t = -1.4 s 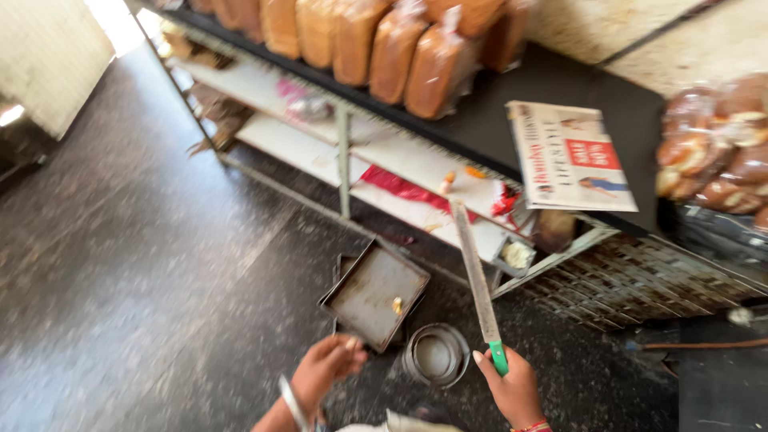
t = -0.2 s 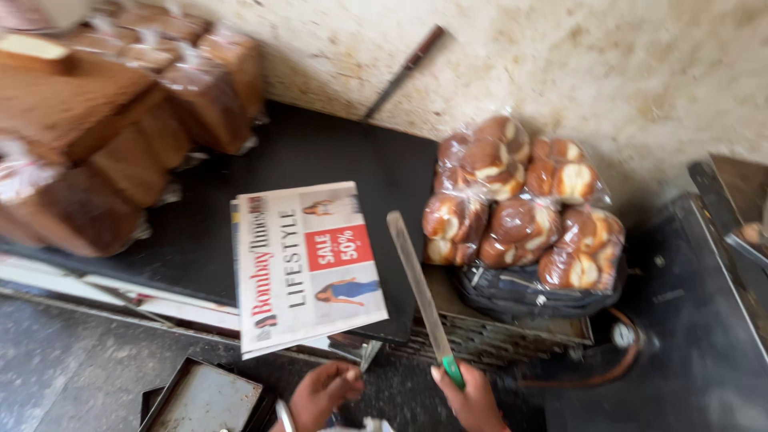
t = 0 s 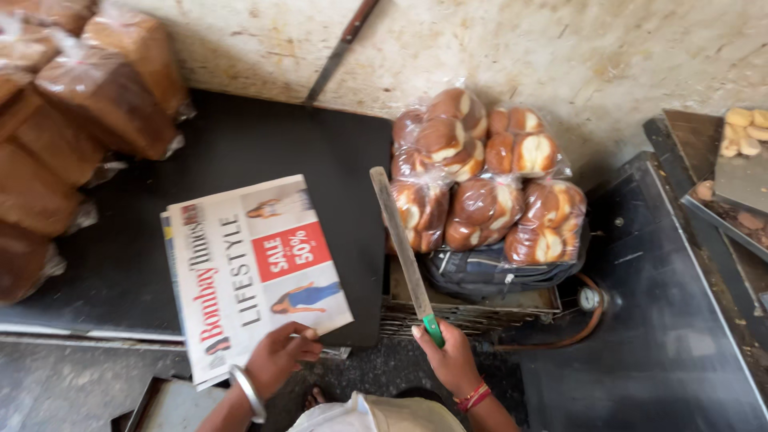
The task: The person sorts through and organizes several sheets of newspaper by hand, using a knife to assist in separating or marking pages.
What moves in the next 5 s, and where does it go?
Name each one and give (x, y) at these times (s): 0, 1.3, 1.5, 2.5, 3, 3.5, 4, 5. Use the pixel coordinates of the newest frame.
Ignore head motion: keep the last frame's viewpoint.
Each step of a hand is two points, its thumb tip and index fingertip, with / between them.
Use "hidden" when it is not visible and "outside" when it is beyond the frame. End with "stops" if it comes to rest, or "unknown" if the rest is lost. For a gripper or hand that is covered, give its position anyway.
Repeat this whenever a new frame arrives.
long knife with green handle: (409, 266) (497, 289) (524, 319) (431, 247) (426, 248) (524, 325) (491, 329) (495, 303)
left hand: (311, 335)/(319, 339) (407, 260)/(403, 265) (404, 267)/(402, 273) (401, 253)/(399, 259) (406, 253)/(402, 257) (413, 265)/(410, 269) stops
right hand: (416, 332)/(423, 343) (523, 318)/(529, 334) (548, 355)/(550, 374) (460, 268)/(463, 289) (449, 267)/(459, 291) (545, 362)/(546, 389) (518, 366)/(517, 385) (515, 344)/(500, 385)

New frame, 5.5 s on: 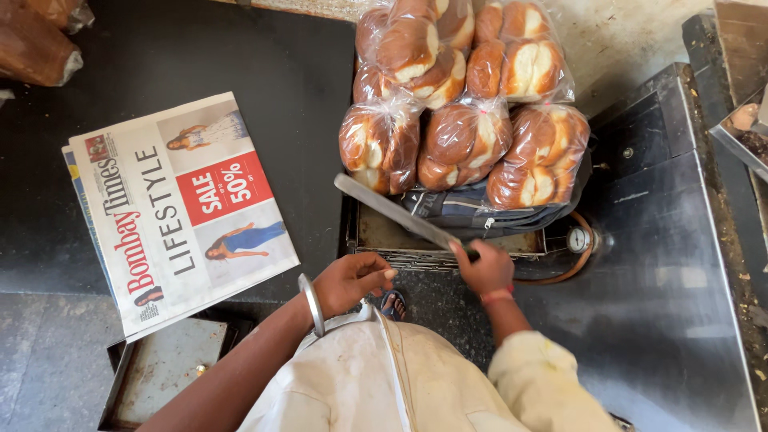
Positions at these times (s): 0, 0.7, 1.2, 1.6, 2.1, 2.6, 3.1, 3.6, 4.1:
long knife with green handle: (408, 221) (517, 281) (448, 242) (432, 208) (528, 286) (504, 287) (379, 160) (363, 167) (374, 183)
folded Bombay Times newspaper: (182, 212) (182, 212) (182, 212) (182, 212) (182, 212) (182, 212) (182, 212) (220, 188) (203, 195)
left hand: (389, 275)/(389, 279) (401, 281)/(400, 281) (407, 283)/(406, 286) (396, 283)/(395, 287) (407, 281)/(406, 284) (454, 253)/(450, 252) (299, 252)/(289, 213) (301, 227)/(287, 204) (268, 215)/(266, 203)
right hand: (453, 245)/(469, 257) (544, 309)/(561, 332) (491, 287)/(489, 301) (473, 233)/(483, 245) (560, 314)/(573, 332) (540, 312)/(535, 333) (446, 203)/(446, 203) (423, 210)/(423, 226) (424, 236)/(420, 253)

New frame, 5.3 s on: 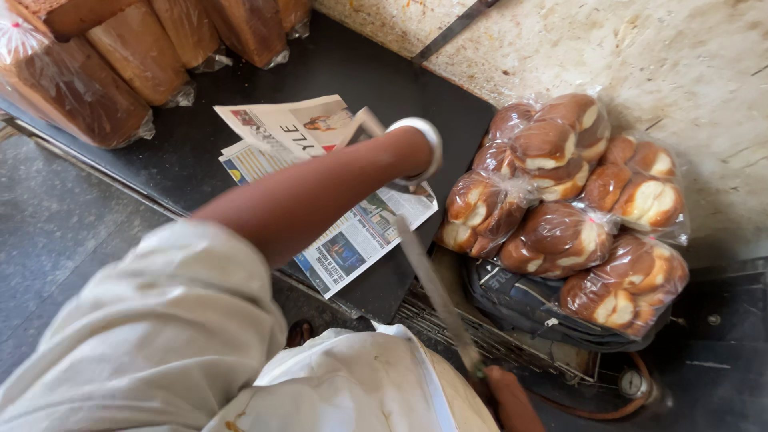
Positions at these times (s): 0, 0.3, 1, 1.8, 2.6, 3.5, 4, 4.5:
long knife with green handle: (442, 304) (517, 276) (463, 241) (451, 255) (461, 300) (451, 297) (448, 296) (447, 291)
left hand: (422, 172)/(423, 167) (364, 223)/(392, 203) (396, 248)/(380, 228) (398, 247)/(377, 228) (395, 242)/(379, 228) (396, 244)/(379, 228) (389, 234)/(378, 229) (392, 233)/(378, 232)
right hand: (496, 366)/(478, 384) (532, 346)/(508, 374) (475, 292)/(445, 316) (474, 314)/(448, 340) (493, 363)/(482, 388) (484, 359)/(473, 387) (484, 358)/(476, 386) (486, 355)/(479, 383)

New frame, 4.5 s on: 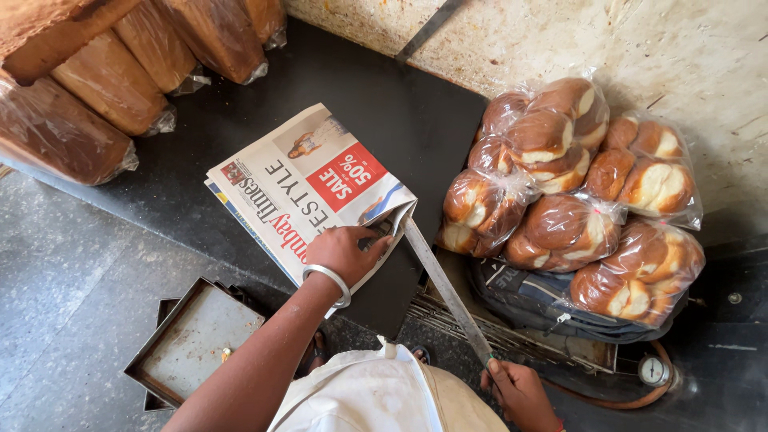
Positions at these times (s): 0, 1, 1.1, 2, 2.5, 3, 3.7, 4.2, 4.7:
long knife with green handle: (449, 294) (448, 283) (434, 270) (371, 298) (375, 293) (381, 282) (381, 281) (394, 272) (393, 268)
folded Bombay Times newspaper: (311, 200) (322, 200) (321, 199) (285, 208) (286, 202) (287, 204) (287, 210) (305, 216) (305, 217)
left hand: (387, 241)/(373, 240) (382, 272)/(389, 236) (381, 273)/(387, 238) (307, 288)/(311, 261) (360, 251)/(343, 207) (362, 251)/(342, 208) (369, 230)/(352, 188) (388, 246)/(372, 200) (386, 253)/(374, 208)
right hand: (492, 358)/(487, 387) (480, 353)/(475, 363) (462, 334)/(458, 348) (416, 342)/(418, 354) (413, 328)/(428, 337) (419, 311)/(435, 321) (413, 303)/(434, 316) (427, 293)/(446, 305) (429, 295)/(448, 310)

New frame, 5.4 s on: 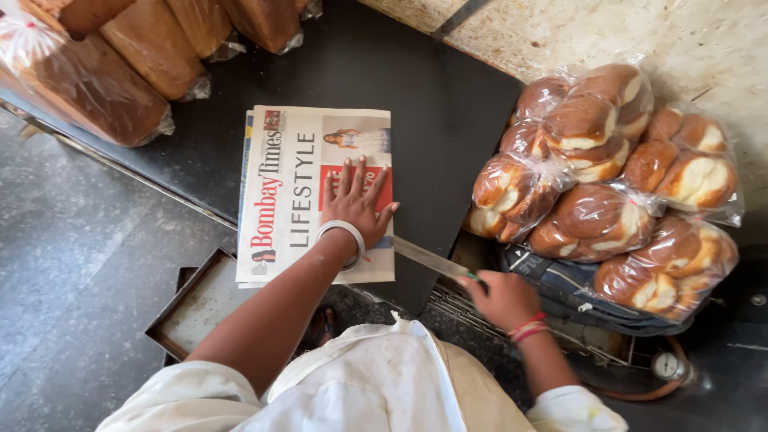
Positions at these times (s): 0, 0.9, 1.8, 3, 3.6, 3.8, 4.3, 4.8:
long knife with green handle: (420, 256) (411, 271) (445, 259) (442, 256) (437, 260) (415, 241) (405, 263) (448, 264)
folded Bombay Times newspaper: (317, 196) (336, 223) (330, 223) (328, 219) (335, 223) stops
left hand: (394, 205)/(385, 167) (399, 212)/(396, 186) (399, 218)/(401, 182) (396, 204)/(403, 171) (400, 216)/(415, 185) (416, 186)/(415, 154) (417, 208)/(424, 172) (418, 207)/(428, 176)
right hand: (462, 281)/(482, 293) (437, 293)/(459, 308) (490, 284)/(508, 298) (484, 291)/(503, 313) (473, 298)/(488, 317) (440, 272)/(458, 288) (427, 299)/(442, 306) (489, 303)/(502, 319)

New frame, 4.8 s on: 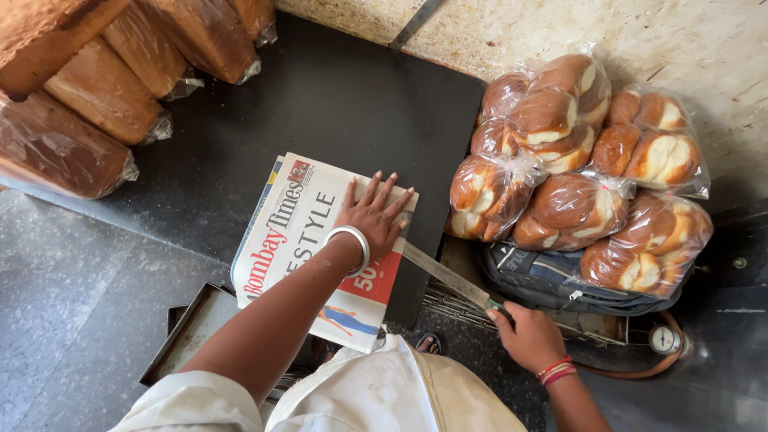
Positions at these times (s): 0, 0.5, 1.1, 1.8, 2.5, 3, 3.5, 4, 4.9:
long knife with green handle: (442, 274) (441, 261) (443, 246) (423, 215) (458, 215) (438, 205) (436, 211) (428, 225) (426, 221)
folded Bombay Times newspaper: (324, 250) (324, 252) (323, 255) (321, 252) (334, 252) (330, 258) (355, 200) (360, 196) (353, 191)
left hand: (405, 222)/(411, 189) (406, 222)/(410, 189) (404, 221)/(409, 188) (404, 223)/(411, 188) (324, 224)/(304, 198) (284, 308)/(282, 300) (283, 203)/(254, 183) (291, 229)/(275, 203) (279, 226)/(261, 204)
right hand: (487, 309)/(500, 323) (491, 306)/(505, 322) (484, 288)/(494, 304) (460, 257)/(473, 276) (488, 279)/(489, 299) (468, 269)/(469, 290) (457, 275)/(467, 288) (451, 287)/(460, 293) (447, 284)/(457, 287)

